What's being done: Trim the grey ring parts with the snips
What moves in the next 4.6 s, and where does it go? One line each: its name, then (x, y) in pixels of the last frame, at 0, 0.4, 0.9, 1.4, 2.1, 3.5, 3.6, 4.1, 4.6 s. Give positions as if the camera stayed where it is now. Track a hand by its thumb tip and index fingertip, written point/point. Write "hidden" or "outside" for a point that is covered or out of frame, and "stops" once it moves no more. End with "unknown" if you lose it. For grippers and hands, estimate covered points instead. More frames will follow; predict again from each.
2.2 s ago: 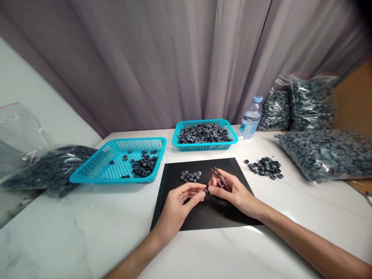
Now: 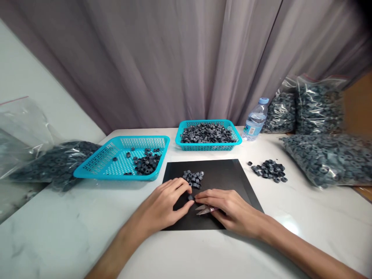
pink-handled metal snips: (206, 209) (211, 195) (215, 193) (219, 191) (221, 188) (219, 188) (219, 188) (221, 186) (222, 185)
grey ring part: (191, 198) (184, 198) (200, 189) (207, 193) stops
left hand: (189, 199)/(192, 196) (189, 204)/(190, 199) (201, 188)/(198, 189) (208, 190)/(207, 191) (208, 190)/(209, 191) (211, 194)/(207, 191) (210, 194)/(206, 191) (210, 195)/(204, 186) (209, 192)/(204, 186)
right hand: (210, 210)/(193, 205) (210, 196)/(204, 198) (208, 197)/(205, 192) (209, 196)/(206, 191) (212, 190)/(210, 190) (211, 195)/(212, 196) (211, 195)/(212, 196) (212, 193)/(212, 192) (211, 194)/(208, 190)

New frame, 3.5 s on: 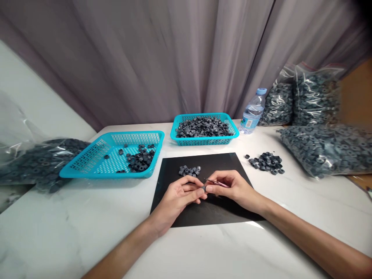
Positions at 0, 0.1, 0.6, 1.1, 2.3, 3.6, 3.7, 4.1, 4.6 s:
pink-handled metal snips: (216, 183) (216, 182) (218, 180) (219, 179) (220, 181) (219, 182) (219, 182) (219, 183) (220, 175)
left hand: (207, 190)/(203, 187) (207, 189)/(203, 186) (207, 191)/(201, 181) (205, 187)/(200, 181) (206, 187)/(209, 182) (207, 188)/(207, 186) (207, 188)/(208, 186) (209, 191)/(211, 184) (207, 188)/(211, 183)
right hand: (207, 190)/(208, 191) (208, 191)/(208, 191) (209, 188)/(208, 187) (208, 189)/(205, 185) (209, 189)/(209, 182) (209, 191)/(206, 180) (209, 190)/(206, 180) (209, 191)/(206, 183) (219, 167)/(208, 180)

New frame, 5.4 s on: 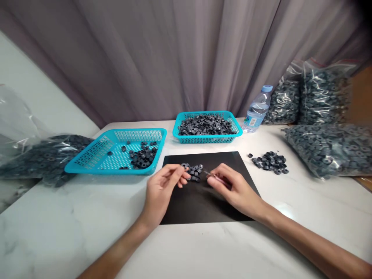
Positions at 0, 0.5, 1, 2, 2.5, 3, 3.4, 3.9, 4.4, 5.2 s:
pink-handled metal snips: (215, 177) (200, 194) (218, 177) (218, 173) (218, 173) (217, 175) (218, 176) (220, 180) (220, 176) (216, 177)
left hand: (184, 168)/(186, 171) (141, 153)/(136, 161) (199, 190)/(198, 179) (202, 195)/(209, 188) (202, 191)/(210, 183) (210, 189)/(205, 188) (209, 186)/(210, 192) (209, 188)/(211, 192) (203, 182)/(200, 182) (204, 181)/(206, 183)
right hand: (210, 178)/(210, 183) (206, 196)/(195, 189) (207, 188)/(204, 185) (208, 187)/(210, 183) (210, 183)/(206, 180) (210, 185)/(207, 185) (211, 188)/(212, 190) (211, 190)/(204, 187) (208, 187)/(209, 189) (208, 187)/(212, 192)

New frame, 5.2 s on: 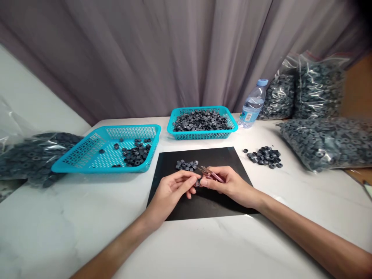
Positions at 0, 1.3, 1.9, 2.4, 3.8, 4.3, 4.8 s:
pink-handled metal snips: (210, 174) (203, 175) (206, 177) (212, 173) (212, 174) (214, 171) (214, 178)
left hand: (199, 178)/(201, 180) (144, 154)/(149, 150) (182, 175)/(184, 168) (193, 185)/(195, 170) (195, 190)/(196, 189) (192, 195)/(195, 191) (197, 193)/(200, 189)
right hand: (202, 183)/(206, 189) (203, 180)/(191, 171) (204, 177)/(194, 178) (204, 174)/(200, 179) (203, 177)/(203, 178) (205, 173)/(204, 178) (203, 185)/(204, 189)

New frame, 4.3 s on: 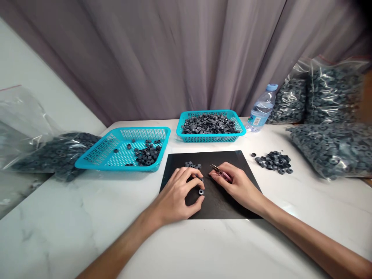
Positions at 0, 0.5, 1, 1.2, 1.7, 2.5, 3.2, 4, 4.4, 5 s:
pink-handled metal snips: (221, 173) (222, 179) (222, 179) (222, 178) (220, 169) (211, 180) stops
grey ring part: (201, 192) (205, 191) (207, 191) (208, 189) (206, 184) (202, 180) stops
left hand: (199, 195)/(203, 191) (204, 192)/(208, 189) (207, 193)/(214, 188) (207, 193)/(209, 187) (205, 188)/(207, 182) (202, 182)/(205, 176) (201, 182)/(205, 176) (203, 182)/(207, 177) (201, 180)/(206, 177) (202, 178)/(208, 176)
right hand: (212, 174)/(211, 179) (211, 185)/(211, 189) (212, 193)/(215, 193) (213, 194)/(216, 194) (220, 171)/(208, 177) (218, 185)/(206, 173) (215, 185)/(205, 173) (215, 183)/(206, 172) stops

